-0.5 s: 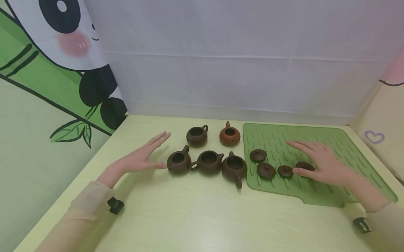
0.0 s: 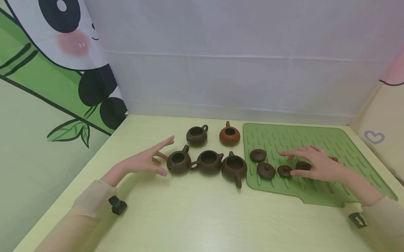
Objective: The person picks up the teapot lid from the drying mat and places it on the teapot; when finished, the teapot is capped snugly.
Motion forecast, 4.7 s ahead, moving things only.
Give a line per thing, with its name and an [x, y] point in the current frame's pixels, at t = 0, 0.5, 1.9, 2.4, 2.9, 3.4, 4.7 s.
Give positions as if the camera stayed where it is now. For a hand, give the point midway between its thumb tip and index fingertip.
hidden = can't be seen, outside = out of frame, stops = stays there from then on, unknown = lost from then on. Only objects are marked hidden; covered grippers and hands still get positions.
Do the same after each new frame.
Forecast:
small dark brown teapot lid: [285, 171] [285, 171] [267, 151] [239, 141] [210, 144] [189, 147] [178, 155]
right hand: [279, 164] [280, 168] [264, 151] [237, 140] [206, 143] [186, 145] [172, 152]

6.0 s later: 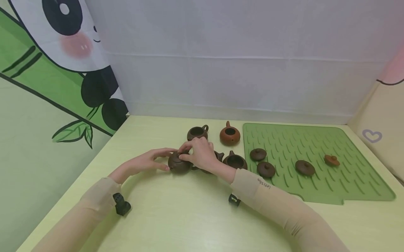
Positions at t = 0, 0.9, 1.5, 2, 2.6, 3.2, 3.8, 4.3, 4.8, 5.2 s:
wide dark brown teapot lid: [266, 169] [266, 169] [266, 169] [266, 169] [266, 169] [266, 169] [266, 169] [265, 167] [263, 162] [251, 151]
left hand: [169, 159] [170, 159] [165, 157] [171, 144] [189, 148] [197, 154] [197, 155] stops
right hand: [173, 155] [174, 154] [192, 146] [215, 142] [246, 138] [258, 141] [261, 162] [262, 166] [260, 162] [249, 151]

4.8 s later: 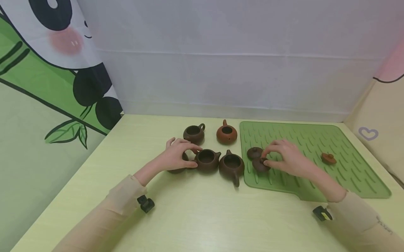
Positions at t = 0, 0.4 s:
wide dark brown teapot lid: [261, 164] [249, 154]
right hand: [258, 161] [246, 151]

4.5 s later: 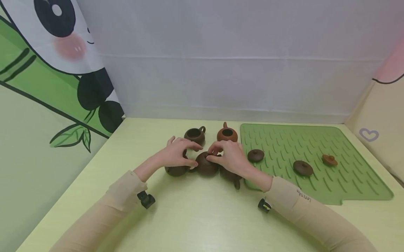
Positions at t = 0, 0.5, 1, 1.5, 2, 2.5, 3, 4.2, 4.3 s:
wide dark brown teapot lid: [206, 160] [207, 160] [212, 156] [219, 148] stops
left hand: [194, 156] [187, 139] [185, 129] [192, 128] [195, 137] [197, 143] [201, 143] [222, 150] [223, 152]
right hand: [202, 156] [202, 156] [206, 153] [211, 147] [209, 146] [212, 146] [224, 141] [249, 131] [250, 132]

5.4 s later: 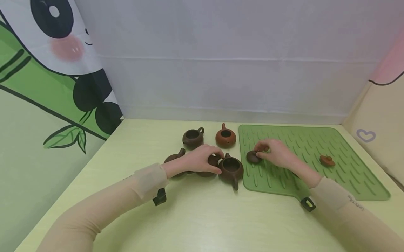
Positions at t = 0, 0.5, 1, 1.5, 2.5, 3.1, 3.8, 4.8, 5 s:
dark brown teapot lid: [254, 157] [254, 154] [250, 151] [243, 149] [234, 157] [232, 162] [231, 165] stops
right hand: [249, 154] [251, 150] [246, 147] [240, 146] [231, 155] [229, 158] [228, 161] stops

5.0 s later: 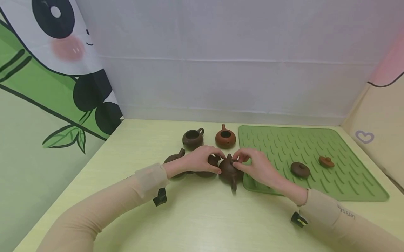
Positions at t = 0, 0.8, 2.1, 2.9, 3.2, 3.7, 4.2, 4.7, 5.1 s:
left hand: [218, 165] [211, 156] [186, 131] [181, 137] stops
right hand: [227, 162] [227, 163] [227, 163] [227, 163] [227, 163] [243, 157] [266, 155] [285, 157] [293, 162]

